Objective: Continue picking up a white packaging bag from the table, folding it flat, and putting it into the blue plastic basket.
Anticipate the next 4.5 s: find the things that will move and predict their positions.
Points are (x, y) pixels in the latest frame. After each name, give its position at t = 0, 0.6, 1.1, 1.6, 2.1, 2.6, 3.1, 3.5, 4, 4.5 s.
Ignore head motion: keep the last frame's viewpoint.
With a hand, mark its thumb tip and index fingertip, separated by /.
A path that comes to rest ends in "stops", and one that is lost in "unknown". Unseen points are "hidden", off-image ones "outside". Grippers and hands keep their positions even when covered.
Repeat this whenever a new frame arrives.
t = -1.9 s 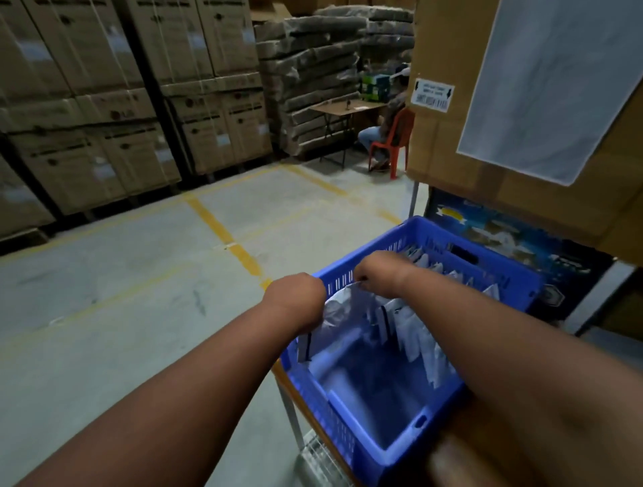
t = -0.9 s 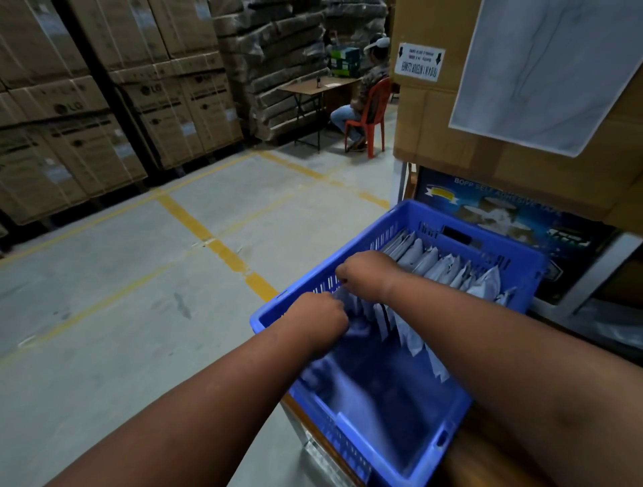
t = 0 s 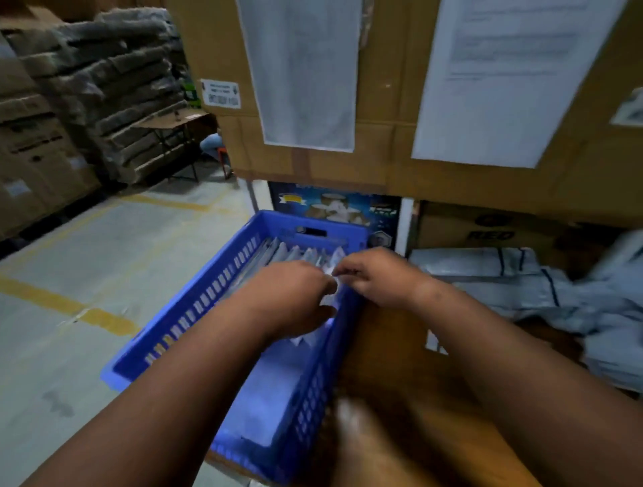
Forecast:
white packaging bag with black stripe: (435, 342) (506, 345) (525, 421) outside (521, 478) (513, 472) (546, 485) (536, 479) (537, 477) (543, 474)
left hand: (337, 306)/(335, 288) (483, 376)/(488, 342) outside/(508, 437) outside outside/(562, 450) outside/(564, 449) outside/(531, 436) outside/(533, 434) outside/(528, 434) outside/(521, 429)
right hand: (342, 278)/(334, 276) (516, 391)/(509, 349) outside/(538, 435) outside/(585, 486) outside/(567, 442) outside/(564, 440) (541, 486)/(530, 430) outside/(532, 430) outside/(531, 430) (512, 482)/(519, 424)

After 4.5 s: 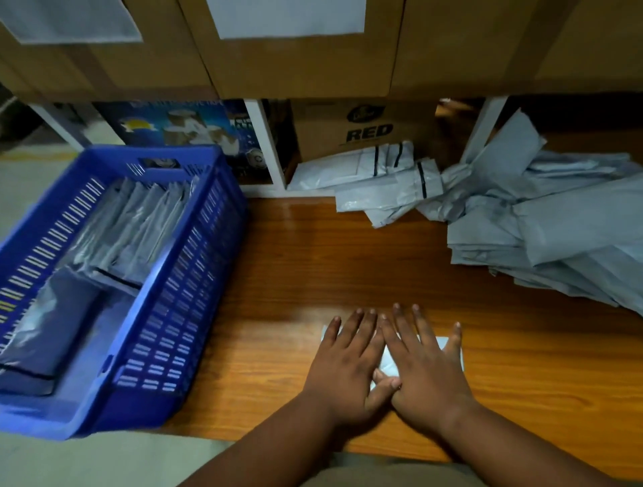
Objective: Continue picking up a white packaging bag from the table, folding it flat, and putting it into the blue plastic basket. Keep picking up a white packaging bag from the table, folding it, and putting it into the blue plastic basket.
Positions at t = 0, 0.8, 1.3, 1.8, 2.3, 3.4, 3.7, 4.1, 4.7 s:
white packaging bag with black stripe: (390, 358) (375, 367) (289, 306) outside (44, 319) (65, 318) (70, 328) (84, 316) (84, 316)
left hand: (394, 376)/(383, 322) (374, 371)/(367, 317) (262, 326)/(245, 320) outside outside outside outside (67, 264)/(53, 252) (347, 278)/(336, 268)
right hand: (374, 367)/(385, 317) (400, 373)/(397, 331) (310, 295)/(320, 288) (11, 229)/(29, 222) (49, 270)/(50, 272) (66, 282)/(68, 278) (67, 280)/(67, 278) (81, 246)/(84, 240) (380, 277)/(385, 268)

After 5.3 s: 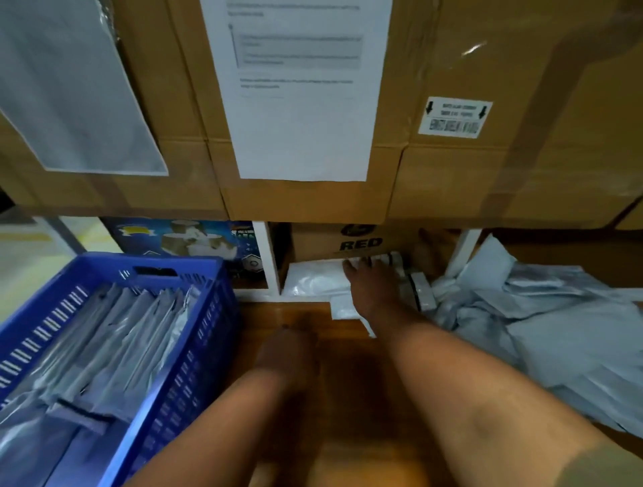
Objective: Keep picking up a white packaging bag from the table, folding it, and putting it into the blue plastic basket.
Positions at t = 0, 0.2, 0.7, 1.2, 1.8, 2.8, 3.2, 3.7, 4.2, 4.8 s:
white packaging bag with black stripe: (332, 277) (332, 281) (400, 479) outside outside outside outside outside outside outside
left hand: (322, 351)/(319, 346) (323, 354)/(322, 345) outside/(374, 457) outside outside/(369, 464) outside/(376, 471) outside/(383, 472) outside/(420, 465) outside/(417, 462) outside/(432, 462)
right hand: (361, 284)/(349, 265) (368, 291)/(356, 277) outside/(431, 467) outside outside/(394, 464) outside/(384, 464) outside/(401, 465) outside/(411, 465) outside/(412, 461) outside/(435, 465)

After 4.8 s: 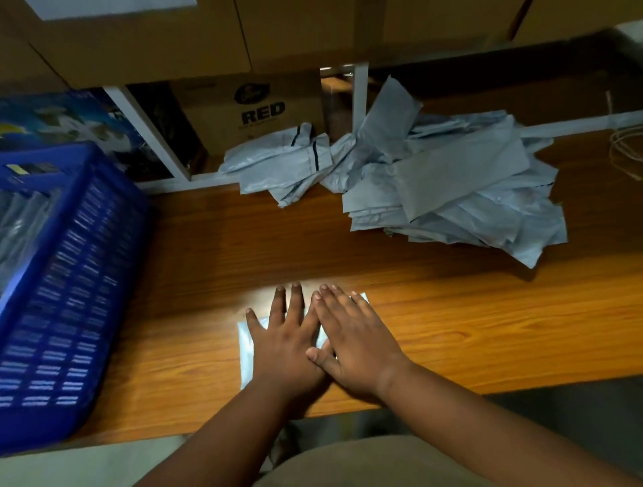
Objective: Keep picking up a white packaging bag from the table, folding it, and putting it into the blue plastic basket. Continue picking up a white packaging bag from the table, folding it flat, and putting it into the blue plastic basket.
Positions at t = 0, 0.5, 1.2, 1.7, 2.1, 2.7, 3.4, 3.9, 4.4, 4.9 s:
white packaging bag with black stripe: (306, 339) (303, 336) (257, 305) outside outside outside outside outside outside outside
left hand: (333, 335)/(319, 293) (300, 358)/(274, 306) (213, 329)/(191, 328) outside outside outside outside outside (129, 257)/(132, 230) (251, 265)/(245, 225)
right hand: (308, 344)/(318, 293) (319, 336)/(322, 292) (278, 287)/(287, 279) outside outside outside outside outside (192, 230)/(197, 208) (293, 242)/(299, 216)

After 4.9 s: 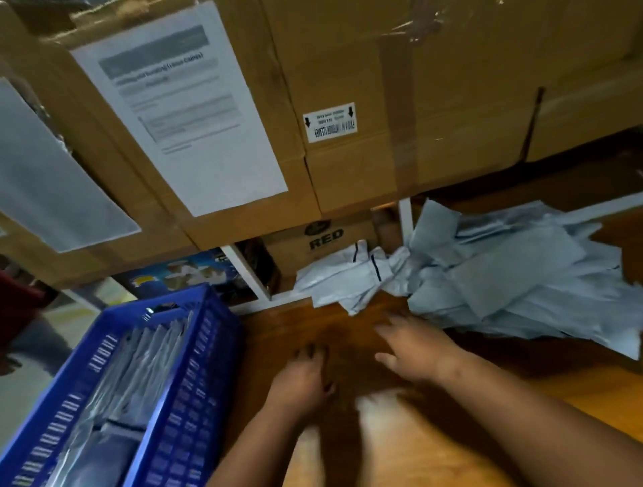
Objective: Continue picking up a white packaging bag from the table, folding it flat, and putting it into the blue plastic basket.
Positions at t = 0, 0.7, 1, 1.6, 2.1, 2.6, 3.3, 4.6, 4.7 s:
white packaging bag with black stripe: (332, 265) (326, 266) (324, 271) (396, 415) (408, 471) (410, 462) (415, 457) (421, 442) (421, 444)
left hand: (338, 379)/(327, 340) (319, 284)/(318, 270) (311, 282)/(312, 285) (389, 461)/(387, 429) (389, 472)/(362, 427) (387, 447)/(368, 410) (390, 449)/(368, 408) (416, 437)/(400, 398) (416, 437)/(401, 399)
right hand: (374, 353)/(373, 326) (335, 270)/(333, 263) (328, 276)/(328, 262) (423, 461)/(396, 426) (422, 478)/(412, 427) (396, 444)/(395, 403) (393, 444)/(397, 404) (419, 437)/(423, 402) (419, 436)/(424, 403)

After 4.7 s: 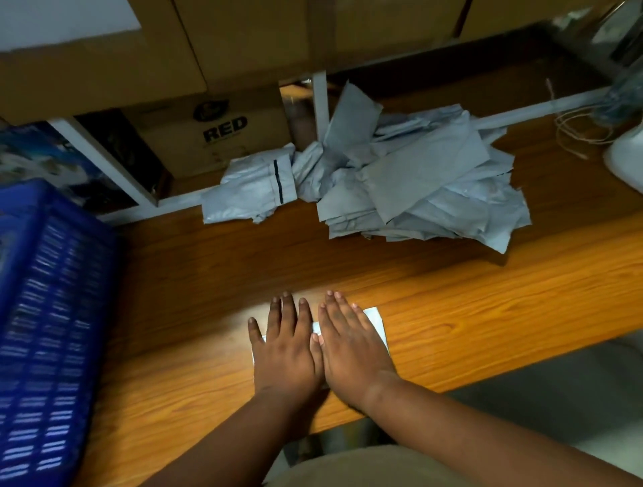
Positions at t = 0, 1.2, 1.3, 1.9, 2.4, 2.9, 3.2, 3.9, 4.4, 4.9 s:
white packaging bag with black stripe: (318, 339) (334, 367) (335, 369) (282, 389) outside outside outside outside outside outside
left hand: (314, 334)/(304, 302) (307, 341)/(286, 307) (314, 343)/(292, 312) (267, 357)/(257, 341) outside outside outside outside outside outside
right hand: (317, 333)/(325, 303) (337, 335)/(341, 294) (335, 335)/(339, 295) (280, 337)/(273, 323) outside outside outside outside outside outside

